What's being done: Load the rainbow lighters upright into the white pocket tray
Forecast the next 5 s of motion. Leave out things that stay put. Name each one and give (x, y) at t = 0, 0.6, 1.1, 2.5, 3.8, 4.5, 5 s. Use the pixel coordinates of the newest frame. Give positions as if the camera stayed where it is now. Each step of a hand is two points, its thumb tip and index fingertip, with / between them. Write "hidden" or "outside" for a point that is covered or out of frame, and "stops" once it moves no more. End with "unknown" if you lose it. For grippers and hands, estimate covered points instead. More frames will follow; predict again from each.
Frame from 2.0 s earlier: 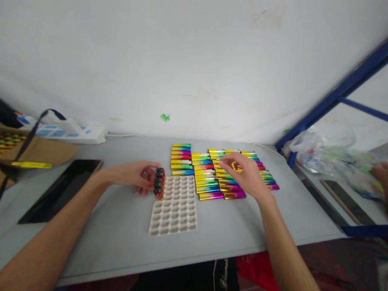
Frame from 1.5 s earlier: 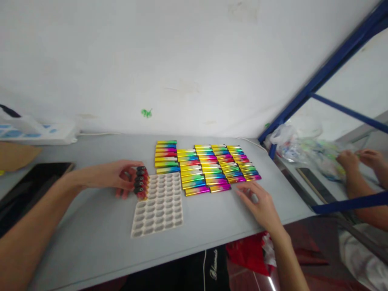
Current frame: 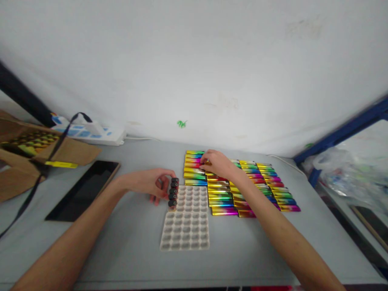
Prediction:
red and gold lighter: (193, 165) (194, 159) (207, 174) (177, 215) (170, 212) stops
right hand: (200, 166)/(201, 165) (198, 161)/(200, 160) (208, 164)/(205, 165) (175, 217)/(181, 224) (183, 253)/(184, 228) (221, 188)/(220, 184) (259, 163)/(256, 168)

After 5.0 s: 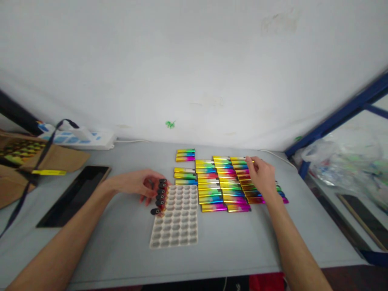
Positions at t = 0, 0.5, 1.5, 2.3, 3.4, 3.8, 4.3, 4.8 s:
right hand: (247, 159)/(246, 164) (258, 161)/(255, 163) (237, 158)/(239, 158) (258, 160)/(257, 161) (212, 177)/(212, 175) (212, 179)/(214, 176) (213, 163)/(212, 162) (205, 159)/(203, 165)

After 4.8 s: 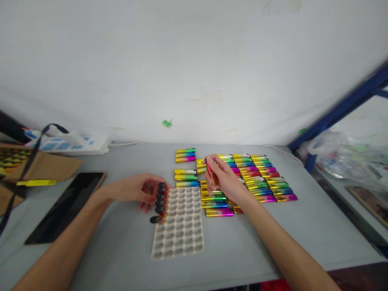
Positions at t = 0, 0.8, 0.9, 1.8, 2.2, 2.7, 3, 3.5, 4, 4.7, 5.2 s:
red and gold lighter: (210, 174) (207, 180) (205, 178) (164, 231) (158, 227) stops
red and gold lighter: (231, 174) (231, 174) (231, 174) (231, 174) (231, 174) (231, 174) (231, 174) (231, 174) (235, 167) (188, 227) (190, 253)
right hand: (207, 158)/(205, 165) (196, 175)/(206, 189) (194, 175)/(203, 187) (159, 243)/(163, 234) (151, 237)/(162, 227) (228, 171)/(230, 176) (258, 156)/(257, 159) (234, 175)/(234, 174) (235, 171)/(236, 170) (182, 232)/(182, 223) (170, 246)/(185, 268)

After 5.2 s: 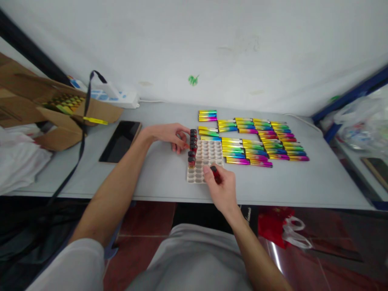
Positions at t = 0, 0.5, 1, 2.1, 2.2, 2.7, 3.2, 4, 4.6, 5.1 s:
red and gold lighter: (216, 175) (208, 170) (212, 166) (192, 164) stops
red and gold lighter: (269, 136) (269, 136) (269, 136) (269, 136) (269, 136) (269, 136) (269, 136) (270, 133) (241, 135) (221, 148)
right hand: (203, 167)/(212, 184) (210, 157)/(206, 180) (218, 153)/(202, 168) (191, 168)/(191, 165) (189, 168)/(193, 168) (251, 146)/(248, 147) (275, 133)/(272, 135) (272, 141)/(274, 137) (249, 126)/(242, 132) (213, 145)/(212, 158)

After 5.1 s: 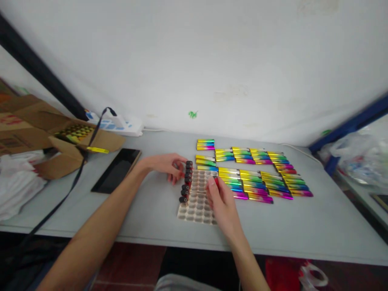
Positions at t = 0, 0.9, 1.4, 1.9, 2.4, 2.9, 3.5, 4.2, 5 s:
red and gold lighter: (216, 184) (192, 211) (188, 208) (182, 204) stops
red and gold lighter: (285, 168) (285, 168) (285, 168) (285, 168) (285, 168) (285, 168) (284, 166) (252, 178) (242, 192)
right hand: (208, 180)/(207, 193) (194, 206)/(192, 207) (186, 212)/(189, 209) (182, 218)/(190, 211) (258, 186)/(256, 191) (301, 166)/(299, 167) (275, 167)/(292, 157) (252, 171)/(244, 166) unknown

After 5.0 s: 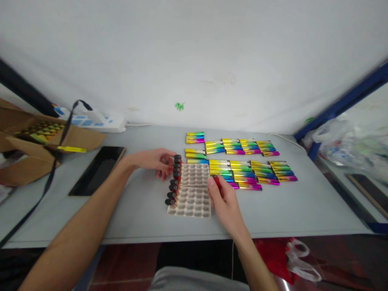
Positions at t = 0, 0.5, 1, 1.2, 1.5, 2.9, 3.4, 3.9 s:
white pocket tray: (191, 190) (191, 190) (191, 190) (191, 190) (191, 190) (193, 185) (190, 180) (190, 175)
red and gold lighter: (231, 182) (224, 192) (206, 203) (177, 213) (170, 214) (179, 196) stops
left hand: (176, 175)/(177, 171) (175, 174)/(180, 171) (176, 176)/(182, 170) (176, 176)/(182, 171) (176, 177)/(182, 171) (177, 174)/(176, 174) (175, 168)/(178, 168) (175, 162)/(180, 160)

